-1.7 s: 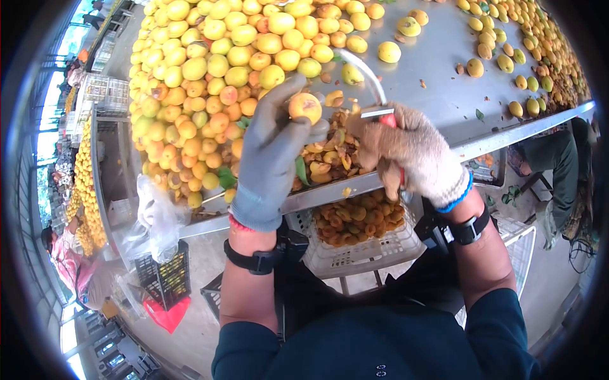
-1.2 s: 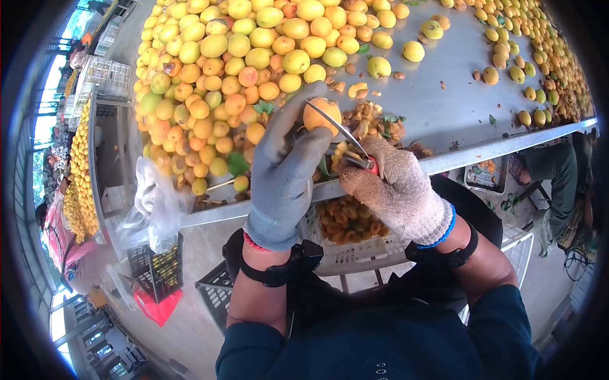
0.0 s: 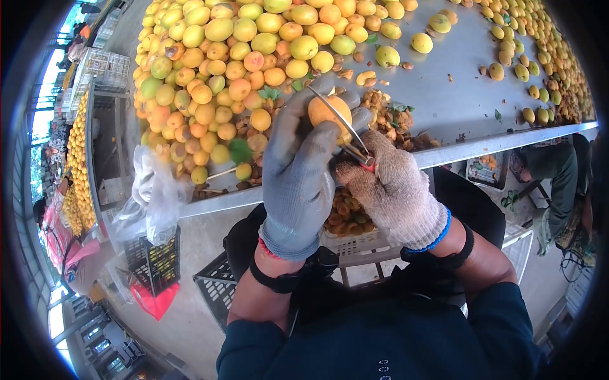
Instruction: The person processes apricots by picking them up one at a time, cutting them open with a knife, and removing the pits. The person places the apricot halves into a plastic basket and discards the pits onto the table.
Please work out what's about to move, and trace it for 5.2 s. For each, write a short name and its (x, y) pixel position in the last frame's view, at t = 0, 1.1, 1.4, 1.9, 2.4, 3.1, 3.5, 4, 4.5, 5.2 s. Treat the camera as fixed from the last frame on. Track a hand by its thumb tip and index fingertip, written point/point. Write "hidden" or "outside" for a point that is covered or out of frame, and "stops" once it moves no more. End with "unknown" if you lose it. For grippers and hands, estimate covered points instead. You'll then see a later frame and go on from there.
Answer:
curved knife with red handle: (365, 157) (361, 146) (356, 144) (342, 146) (341, 155) (383, 93) (397, 92) (422, 79) (454, 63) (421, 43)
orange apricot with red blush: (329, 116) (324, 106) (325, 108) (318, 113) (321, 120) (348, 120) (322, 125) (363, 153) (369, 155) (343, 132)
left hand: (322, 127)/(333, 91) (325, 118)/(337, 91) (314, 113)/(331, 92) (307, 108)/(329, 100) (275, 109)/(352, 93) (347, 129)/(348, 87) (315, 121)/(338, 106) (350, 129)/(377, 143) (355, 117)/(377, 133) (304, 91)/(361, 137)
right hand: (339, 170)/(350, 154) (351, 165)/(342, 190) (342, 164)/(341, 191) (331, 165)/(334, 192) (341, 164)/(325, 184) (364, 113)/(361, 123) (392, 107)/(367, 129) (472, 54)/(452, 82) (442, 36)/(429, 75) (389, 51)/(380, 68)

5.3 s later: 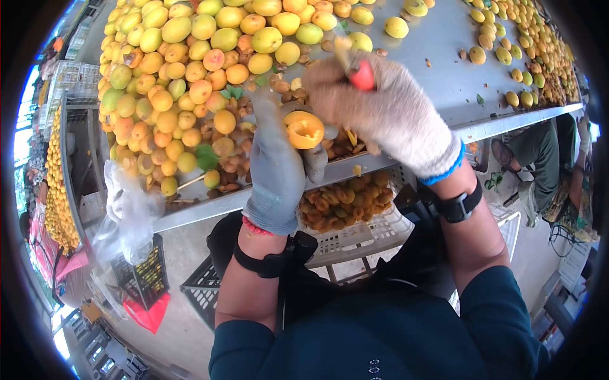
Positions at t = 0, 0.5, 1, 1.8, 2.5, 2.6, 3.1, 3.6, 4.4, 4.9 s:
curved knife with red handle: (355, 70) (342, 93) (336, 101) (384, 109) (170, 99) (185, 96) (287, 134) (293, 148) (267, 149) (276, 156)
orange apricot with red blush: (304, 130) (315, 127) (311, 123) (352, 197) hidden hidden hidden hidden hidden hidden
yellow-orange apricot: hidden hidden hidden hidden (175, 120) (180, 122) (215, 119) (241, 116) (243, 116) (238, 120)
left hand: (255, 92)/(321, 122) (297, 132)/(312, 91) (324, 149)/(313, 93) (169, 137)/(184, 100) (161, 141)/(167, 108) (163, 140)/(171, 101) (183, 126)/(218, 82) (210, 121)/(250, 87) (217, 116)/(257, 90) (215, 119)/(256, 89)
right hand: (316, 107)/(310, 95) (323, 115)/(324, 128) (316, 140)/(326, 134) (343, 129)/(340, 119) (168, 147)/(187, 128) (181, 138)/(199, 123) (257, 157)/(270, 170) (273, 178)/(280, 187) (252, 181)/(265, 198) (262, 185)/(270, 199)

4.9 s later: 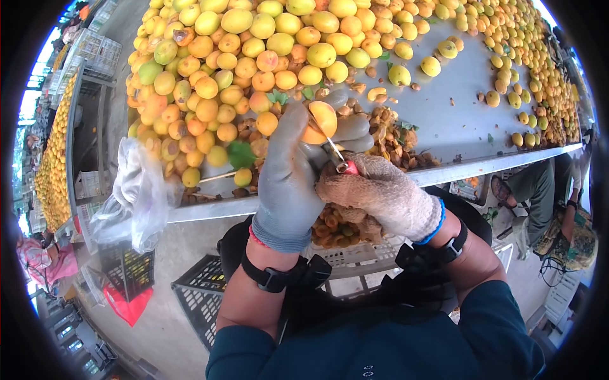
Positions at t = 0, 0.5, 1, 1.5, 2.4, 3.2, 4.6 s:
curved knife with red handle: (344, 162) (370, 180) (392, 105) (406, 126) hidden hidden (481, 144)
yellow-orange apricot: (319, 122) (288, 120) (359, 134) (318, 129) (372, 227) hidden hidden
left hand: (300, 116)/(338, 99) (292, 131)/(290, 88) (348, 154)/(355, 103) (317, 134)/(333, 115) (375, 225)/(382, 227) (343, 231)/(335, 225) (340, 229)/(335, 226)
right hand: (328, 187)/(328, 201) (362, 205)/(376, 201) (372, 129)/(368, 143) (396, 144)/(389, 155) (411, 176)/(413, 189) (492, 192)/(481, 190) (475, 133)/(457, 133)

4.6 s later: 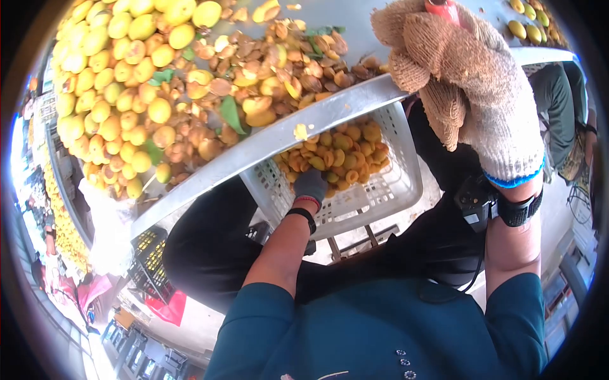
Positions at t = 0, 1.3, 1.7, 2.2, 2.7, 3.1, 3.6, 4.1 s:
curved knife with red handle: (440, 8) outside outside (260, 69) (243, 75) (204, 100) (146, 79) (134, 91)
yellow apricot: hidden (173, 35) (166, 24) (116, 12) (140, 32) (108, 51) (132, 47) (105, 61)
left hand: (323, 177)/(318, 174) (161, 48)/(157, 41) (173, 23)/(181, 19) (100, 50)/outside (128, 66)/outside (79, 91)/(142, 3) (125, 55)/(172, 5) (63, 74)/(145, 11)
right hand: outside/(382, 3) outside outside (203, 133)/(234, 182) (216, 124)/(233, 156) (186, 166)/(202, 178) (128, 160)/(174, 193) (127, 152)/(176, 213)

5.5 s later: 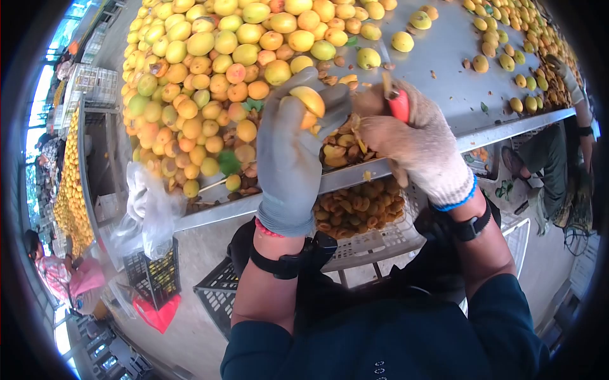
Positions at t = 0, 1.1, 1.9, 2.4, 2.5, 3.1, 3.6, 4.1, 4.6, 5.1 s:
curved knife with red handle: (393, 93) (424, 101) (388, 83) (367, 74) (339, 98) (344, 98) (330, 101) (335, 115) (365, 136) (286, 42)
yellow apricot: (305, 106) (318, 130) (361, 156) (319, 126) (325, 138) hidden hidden hidden hidden hidden
left hand: (308, 109)/(312, 80) (313, 111)/(338, 102) (350, 124)/(345, 97) (294, 92)/(324, 99) (305, 105)/(317, 98) (311, 105)/(321, 89) (299, 111)/(313, 114) (322, 125)/(324, 124) (221, 127)/(277, 80) (204, 110)/(255, 93)
right hand: (362, 130)/(357, 123) (406, 135)/(385, 135) (415, 27)/(407, 55) (338, 85)/(342, 102) (319, 118)/(327, 129) (326, 124)/(325, 130) (311, 121)/(312, 146) (324, 143)/(330, 155) (352, 165)/(353, 161) (309, 37)/(301, 32)

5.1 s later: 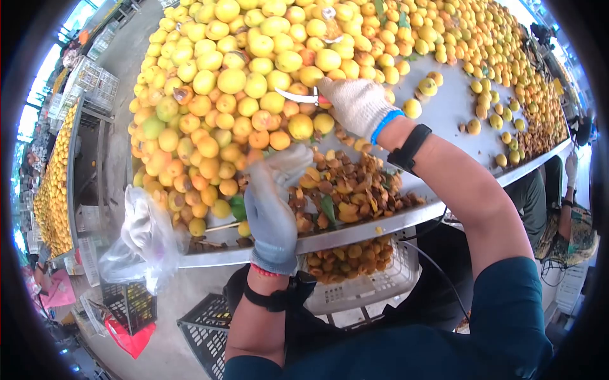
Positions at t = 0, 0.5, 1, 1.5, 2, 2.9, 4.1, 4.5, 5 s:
curved knife with red handle: (315, 99) (315, 129) (320, 132) (362, 133) (350, 216) (349, 215) (340, 217) (353, 213) (377, 170)
large yellow apricot: hidden hidden hidden (307, 158) (312, 167) (311, 169) (312, 170) (325, 173) (347, 201)
left hand: (250, 161)/(295, 150) (268, 172)/(301, 161) (277, 161)/(297, 152) (297, 178)/(305, 138) (301, 198)/(311, 144) (296, 183)/(328, 153) (279, 174)/(331, 155) (324, 197)/(339, 149) (357, 215)/(367, 163)
right hand: (337, 98)/(330, 91) (334, 140)/(328, 123) (345, 146)/(337, 129) (352, 159)/(343, 154) (351, 231)/(339, 242) (351, 230)/(344, 251) (346, 237)/(330, 250) (364, 227)/(351, 253) (361, 199)/(360, 200)

